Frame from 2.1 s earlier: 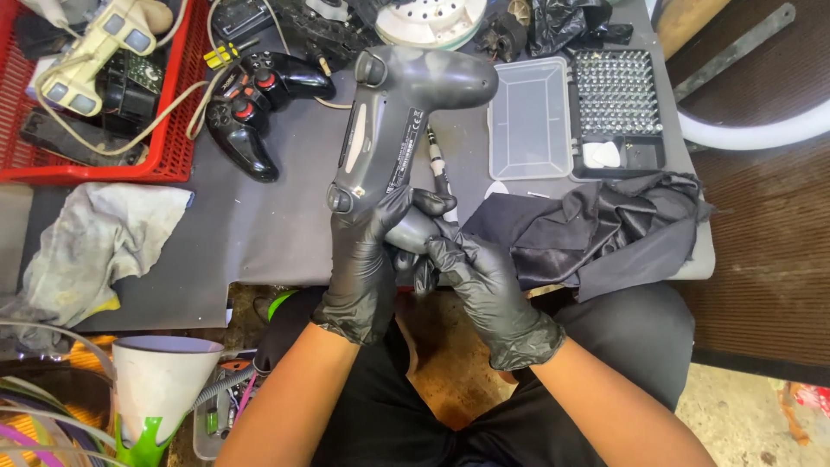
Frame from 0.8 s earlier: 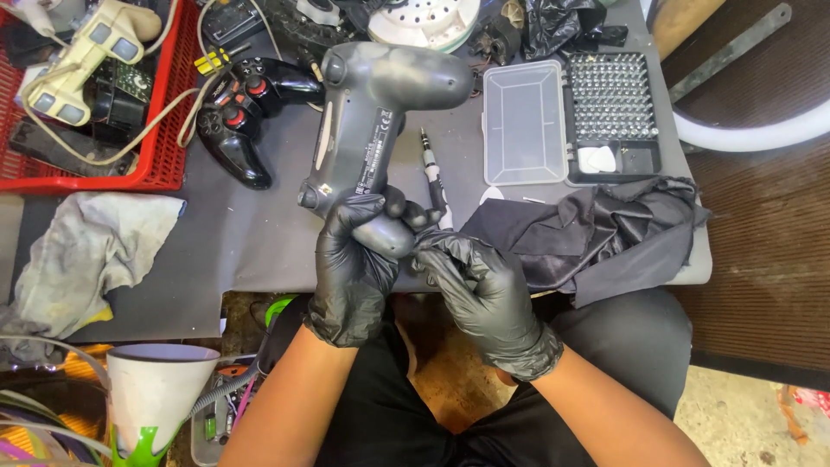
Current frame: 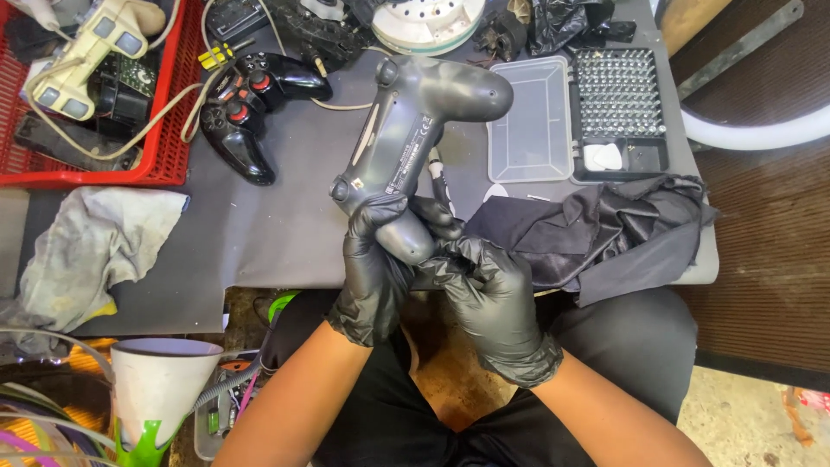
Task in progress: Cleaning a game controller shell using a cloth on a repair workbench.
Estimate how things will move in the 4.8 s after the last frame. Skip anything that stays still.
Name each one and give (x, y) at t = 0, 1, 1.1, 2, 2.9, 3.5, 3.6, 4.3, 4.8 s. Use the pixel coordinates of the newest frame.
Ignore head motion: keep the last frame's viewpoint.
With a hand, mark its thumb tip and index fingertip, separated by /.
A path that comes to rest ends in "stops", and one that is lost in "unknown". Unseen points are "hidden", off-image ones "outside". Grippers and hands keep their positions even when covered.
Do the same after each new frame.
left hand: (404, 206)/(416, 193) (397, 202)/(379, 179) (397, 209)/(387, 188) (398, 199)/(426, 174) (397, 204)/(423, 186) (404, 207)/(422, 194) (402, 209)/(423, 196) (403, 210)/(416, 183) (418, 212)/(428, 192)
right hand: (434, 258)/(438, 248) (437, 272)/(433, 255) (432, 272)/(431, 244) (421, 265)/(417, 247) (423, 252)/(417, 242) (417, 256)/(415, 240) (413, 264)/(412, 245) (421, 263)/(420, 256) (421, 266)/(423, 248)

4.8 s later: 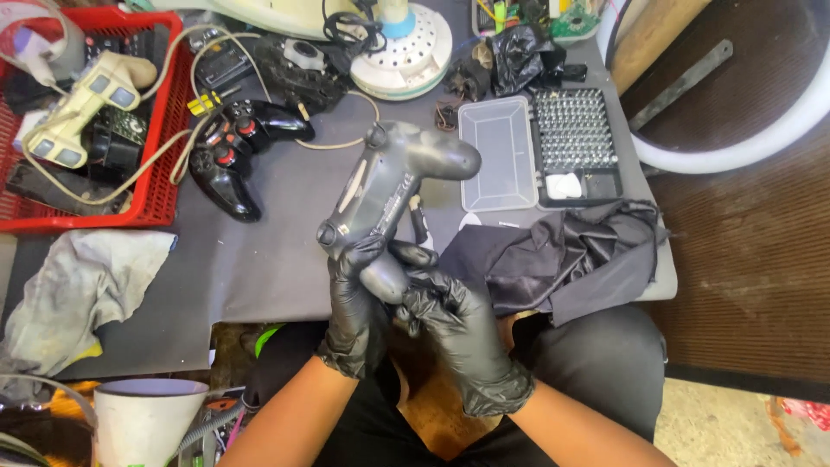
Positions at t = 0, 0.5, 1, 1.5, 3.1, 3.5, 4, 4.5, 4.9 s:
dark gray PS4 controller: (381, 198) (325, 187) (332, 187) (358, 182) stops
small silver screwdriver bit: (510, 224) (510, 224) (510, 224) (510, 224) (510, 224) (510, 224) (503, 224) (495, 224) (495, 234)
left hand: (395, 241)/(405, 222) (329, 224)/(345, 215) (338, 221)/(351, 215) (356, 220)/(372, 216) (352, 216)/(367, 203) (355, 217)/(367, 207) (354, 218)/(369, 213) (351, 215)/(366, 203) (350, 216)/(362, 209)
right hand: (401, 291)/(402, 275) (441, 266)/(451, 257) (506, 252)/(514, 238) (510, 282)/(506, 259) (519, 244)/(519, 240) (520, 279)/(544, 265) (548, 235)/(536, 213) (521, 235)/(526, 212) (506, 269)/(549, 240)

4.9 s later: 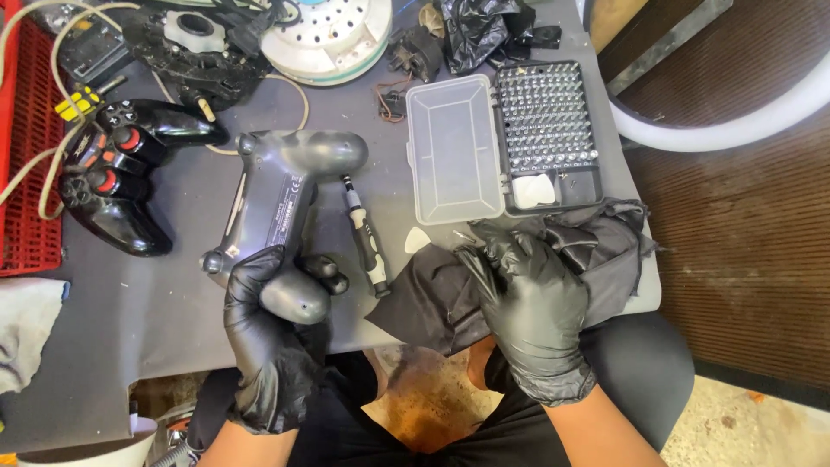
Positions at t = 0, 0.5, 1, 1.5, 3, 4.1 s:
dark gray PS4 controller: (275, 211) (278, 212) (279, 211) (277, 213) (280, 211) (317, 222)
left hand: (274, 259)/(292, 242) (278, 261)/(296, 251) (278, 259)/(293, 250) (278, 261)/(296, 246) (287, 256)/(307, 243) (311, 280)/(317, 254)
right hand: (475, 276)/(522, 240) (505, 237)/(505, 238) (474, 259)/(478, 227) (504, 243)/(501, 229) (453, 233)/(461, 241) (343, 358)/(341, 328)

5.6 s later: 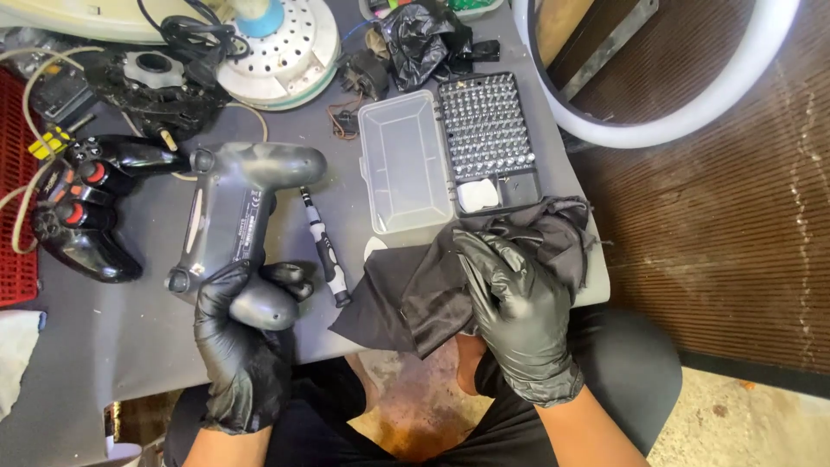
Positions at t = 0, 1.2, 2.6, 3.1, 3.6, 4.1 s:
dark gray PS4 controller: (231, 223) (240, 224) (290, 275) (314, 281) (341, 287) (325, 294)
black cloth: (456, 279) (470, 269) (454, 279) (474, 319) (392, 333) (352, 352)
left hand: (240, 273)/(262, 269) (247, 269)/(256, 259) (282, 335)/(284, 305) (343, 340)/(319, 288) (357, 347)/(327, 293) (259, 334)/(281, 325)
right hand: (477, 288)/(496, 260) (435, 297)/(442, 250) (456, 289)/(444, 272) (476, 319)/(475, 294) (367, 329)/(368, 301) (332, 351)/(331, 323)

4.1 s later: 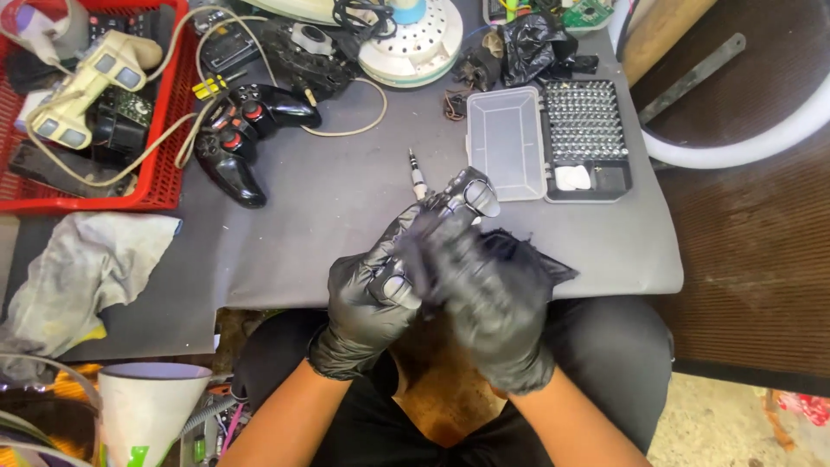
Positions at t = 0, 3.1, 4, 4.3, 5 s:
dark gray PS4 controller: (438, 233) (414, 202) (445, 207) (450, 217) (450, 221)
black cloth: (486, 259) (430, 271) (459, 249) (463, 254) (467, 261)
left hand: (379, 257)/(396, 255) (420, 244)/(396, 198) (433, 240)/(419, 223) (431, 241)/(428, 224) (415, 264)/(440, 215)
right hand: (459, 264)/(453, 248) (415, 300)/(444, 234) (452, 270)/(446, 247) (480, 268)/(474, 238) (488, 274)/(473, 240)

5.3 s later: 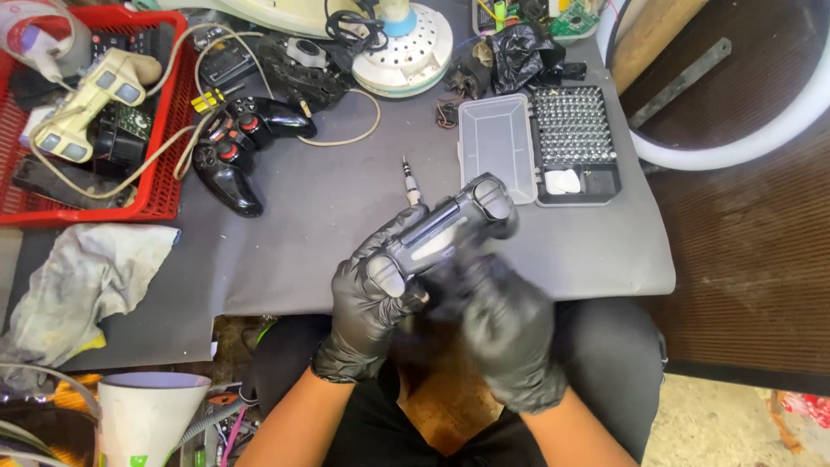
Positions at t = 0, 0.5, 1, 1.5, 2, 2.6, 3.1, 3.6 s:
dark gray PS4 controller: (437, 239) (439, 256) (439, 256) (452, 259) (420, 279) (407, 278) (415, 283) (399, 277)
black cloth: (447, 283) (455, 288) (467, 300) (488, 278) (463, 275) (469, 266) (475, 263) (460, 273)
left hand: (423, 297)/(406, 214) (422, 289)/(397, 226) (394, 286)/(399, 273) (447, 341)/(407, 244) (420, 308)/(430, 266) (416, 291)/(412, 268) (410, 306)/(403, 288) (403, 296)/(389, 285)
right hand: (485, 281)/(466, 249) (478, 291)/(459, 256) (481, 326)/(494, 261) (467, 288)/(451, 269) (457, 326)/(433, 261) (466, 288)/(482, 248) (481, 282)/(476, 246) (459, 299)/(458, 253)

